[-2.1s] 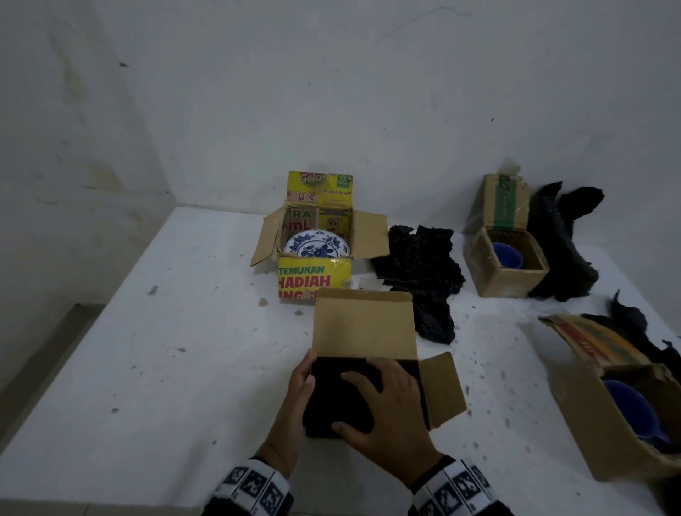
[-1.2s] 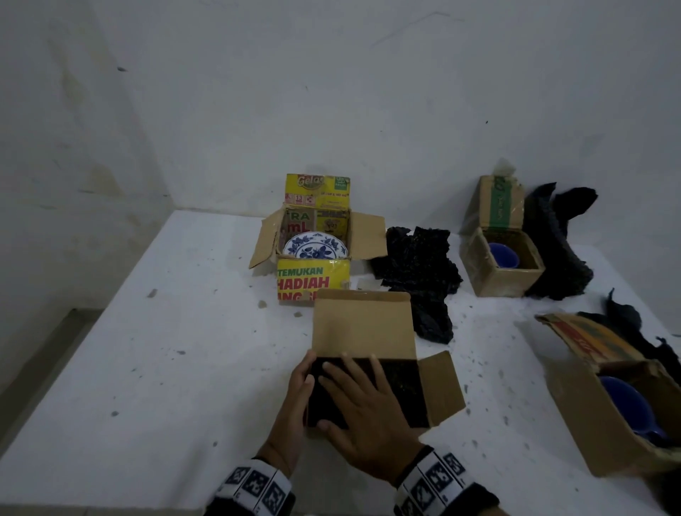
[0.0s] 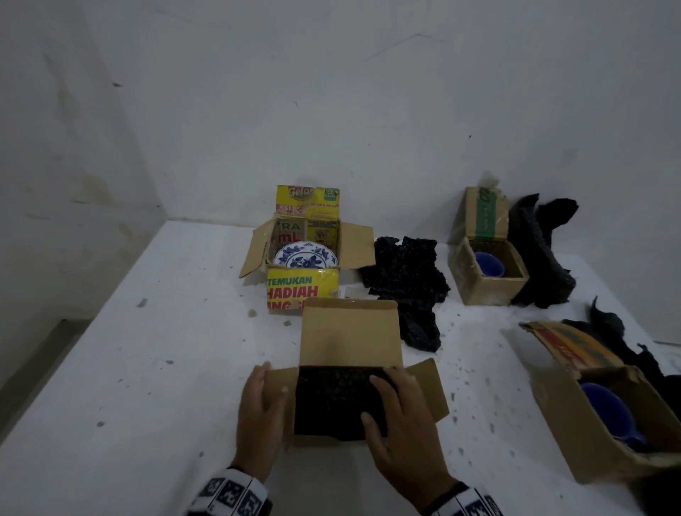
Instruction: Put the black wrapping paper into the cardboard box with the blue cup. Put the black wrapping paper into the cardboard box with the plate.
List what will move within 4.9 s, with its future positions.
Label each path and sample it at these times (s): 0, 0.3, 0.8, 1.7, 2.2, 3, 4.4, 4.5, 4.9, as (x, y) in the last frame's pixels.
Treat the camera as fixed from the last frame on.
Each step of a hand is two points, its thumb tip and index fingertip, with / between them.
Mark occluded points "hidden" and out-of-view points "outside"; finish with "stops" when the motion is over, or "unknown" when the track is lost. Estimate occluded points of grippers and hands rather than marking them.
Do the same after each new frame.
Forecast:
plain brown cardboard box: (351, 378) (354, 378) (353, 381) (352, 404) (346, 403) (341, 404) (347, 407) (352, 402) (380, 391)
small black wrapping paper piece: (419, 326) (419, 326) (419, 326) (419, 326) (419, 326) (419, 326) (419, 326) (419, 326) (415, 308)
left hand: (283, 385)/(273, 359) (261, 376)/(261, 352) (325, 417)/(294, 357) (322, 406)/(301, 366) (359, 426)/(335, 366) (352, 434)/(333, 361) (353, 425)/(335, 367) (358, 401)/(338, 359) (405, 328)/(404, 303)
right hand: (367, 407)/(372, 379) (437, 389)/(431, 374) (380, 416)/(399, 357) (409, 406)/(382, 374) (348, 430)/(369, 405) (339, 473)/(351, 404) (341, 458)/(352, 401) (354, 422)/(353, 385) (411, 335)/(421, 305)

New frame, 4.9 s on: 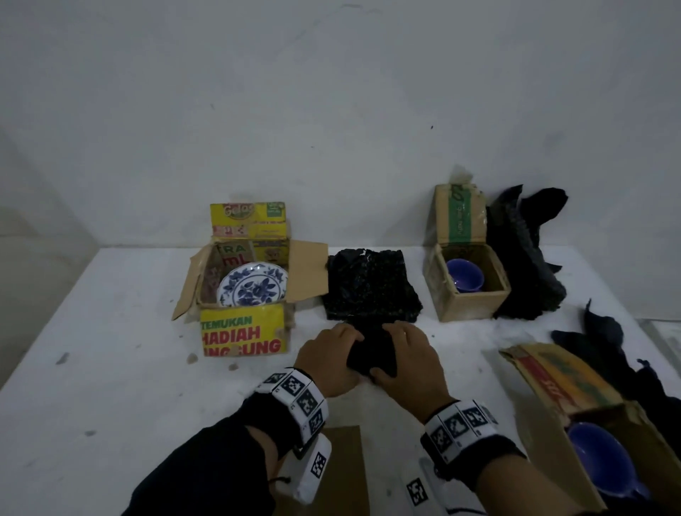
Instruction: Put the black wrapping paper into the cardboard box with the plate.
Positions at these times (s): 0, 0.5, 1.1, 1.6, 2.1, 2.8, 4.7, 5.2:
small black wrapping paper piece: (371, 349) (375, 337) (334, 275) (263, 262) (230, 259) (235, 265) stops
left hand: (362, 371)/(362, 337) (368, 344)/(369, 335) (333, 284)/(322, 281) (207, 254)/(206, 239) (194, 261)/(201, 244) (197, 265)/(204, 254) (195, 263)/(205, 252) (291, 261)/(291, 237)
right hand: (371, 377)/(383, 336) (381, 345)/(385, 348) (329, 280)/(325, 266) (269, 257)/(266, 251) (236, 263)/(246, 253) (246, 287)/(228, 266) (253, 301)/(234, 275) (332, 270)/(334, 250)

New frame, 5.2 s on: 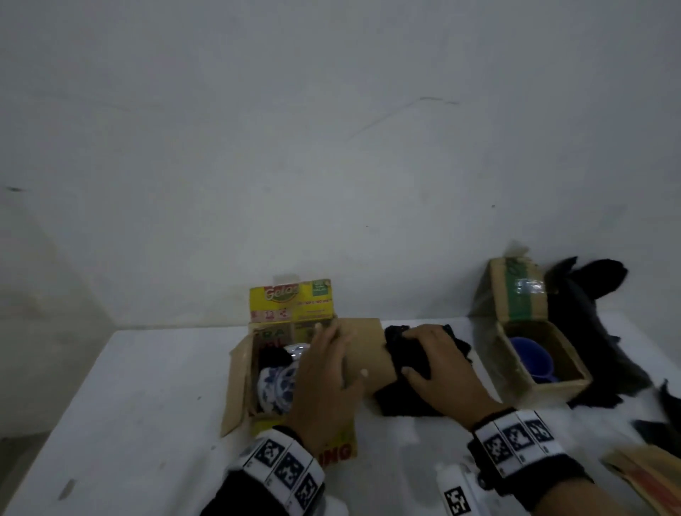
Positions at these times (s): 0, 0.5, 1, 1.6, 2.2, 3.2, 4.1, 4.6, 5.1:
crumpled black wrapping paper piece: (420, 356) (432, 359) (446, 323) (364, 316) (310, 331) (319, 344) (321, 345) (324, 343) (326, 341)
left hand: (367, 366)/(356, 330) (447, 377)/(448, 328) (460, 323)/(463, 322) (369, 327)/(363, 305) (283, 331)/(280, 320) (245, 368)/(252, 341) (241, 358)/(249, 338) (240, 349)/(250, 340) (251, 350)/(259, 336)
right hand: (405, 369)/(402, 341) (453, 361)/(453, 344) (469, 316)/(473, 294) (371, 319)/(369, 311) (314, 335)/(308, 334) (303, 391)/(312, 341) (298, 377)/(307, 342) (301, 380)/(315, 337) (298, 378)/(315, 342)

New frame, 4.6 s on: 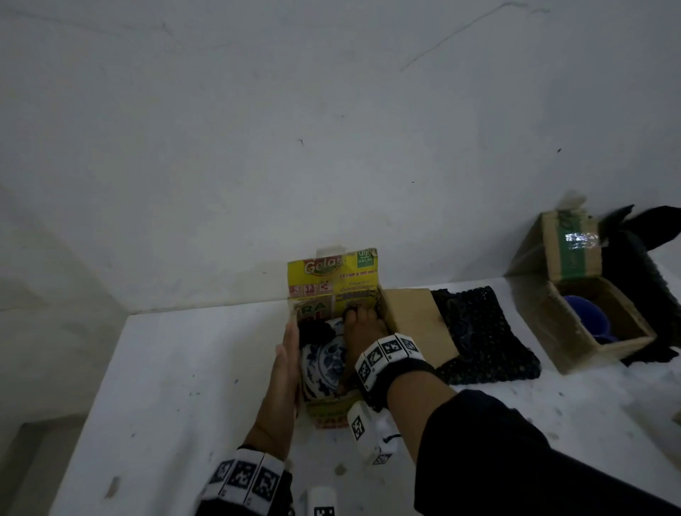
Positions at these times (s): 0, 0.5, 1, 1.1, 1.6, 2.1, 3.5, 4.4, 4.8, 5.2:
yellow printed cardboard box: (340, 353) (342, 361) (346, 360) (346, 360) (346, 360) (346, 360) (350, 365) (343, 361) stops
black wrapping paper scrap: (476, 328) (476, 328) (476, 328) (459, 317) (445, 316) (491, 313) (341, 360) (329, 386) (329, 385) hidden
left hand: (290, 334)/(291, 320) (301, 333)/(303, 315) (463, 346)/(438, 302) (492, 352)/(478, 304) (472, 344)/(477, 302) (525, 321)/(517, 293) (335, 330)/(327, 317) (295, 342)/(292, 323) (300, 343)/(292, 328) (301, 353)/(292, 327)
right hand: (344, 356)/(352, 309) (341, 355)/(354, 315) (469, 310)/(458, 289) (488, 330)/(481, 297) (458, 348)/(460, 313) (521, 326)/(523, 324) (363, 366)/(361, 353) (316, 378)/(330, 357) (325, 377)/(328, 347) (323, 379)/(323, 346)

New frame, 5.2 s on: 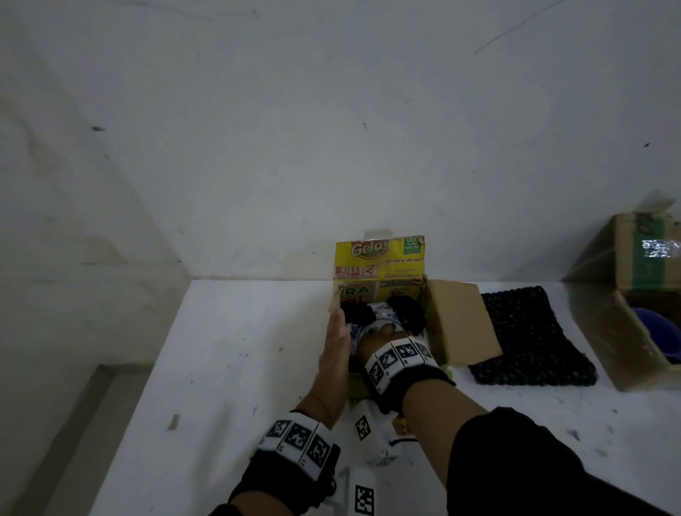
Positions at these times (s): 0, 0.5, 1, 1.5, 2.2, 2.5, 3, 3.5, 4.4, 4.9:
black bubble wrap sheet: (532, 338) (532, 338) (532, 338) (532, 338) (527, 335) (538, 338) (671, 340) (635, 299) (421, 320) (401, 319)
left hand: (345, 328)/(336, 305) (351, 323)/(337, 304) (355, 325)/(340, 304) (482, 325)/(466, 298) (497, 350)/(450, 353) (506, 362)/(484, 351) (583, 367)/(581, 345) (479, 318)/(457, 279) (362, 360)/(353, 320) (360, 324)/(344, 296)
right hand: (362, 357)/(363, 327) (362, 356)/(365, 339) (369, 354)/(380, 344) (519, 328)/(519, 336) (549, 354)/(565, 352) (557, 349)/(559, 347) (649, 368)/(664, 354) (578, 318)/(617, 316) (382, 339)/(372, 295) (373, 375)/(358, 318)

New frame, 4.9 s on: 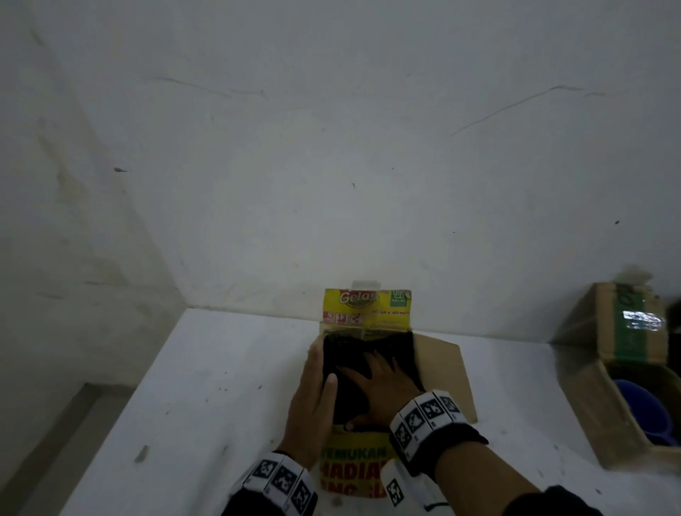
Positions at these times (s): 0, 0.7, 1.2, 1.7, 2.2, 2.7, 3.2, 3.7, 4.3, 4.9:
yellow printed cardboard box: (367, 396) (368, 396) (364, 395) (366, 395) (370, 398) (370, 395) (368, 381) (365, 376) (367, 385) (372, 388)
black bubble wrap sheet: (369, 372) (366, 377) (364, 371) (363, 374) (392, 439) (392, 439) (392, 439) (392, 439) hidden hidden
left hand: (336, 371)/(323, 341) (330, 381)/(315, 345) (330, 374)/(317, 343) (330, 374)/(316, 345) (287, 381)/(274, 370) (299, 435)/(342, 405) (350, 409)/(325, 358) (332, 394)/(312, 361) stops
right hand: (347, 425)/(339, 363) (360, 412)/(374, 405) (327, 406)/(327, 352) (351, 396)/(365, 351) (449, 371)/(467, 345) (452, 443)/(400, 416) (401, 419)/(416, 362) (388, 324)/(403, 283) (352, 457)/(358, 386) (355, 460)/(356, 413)

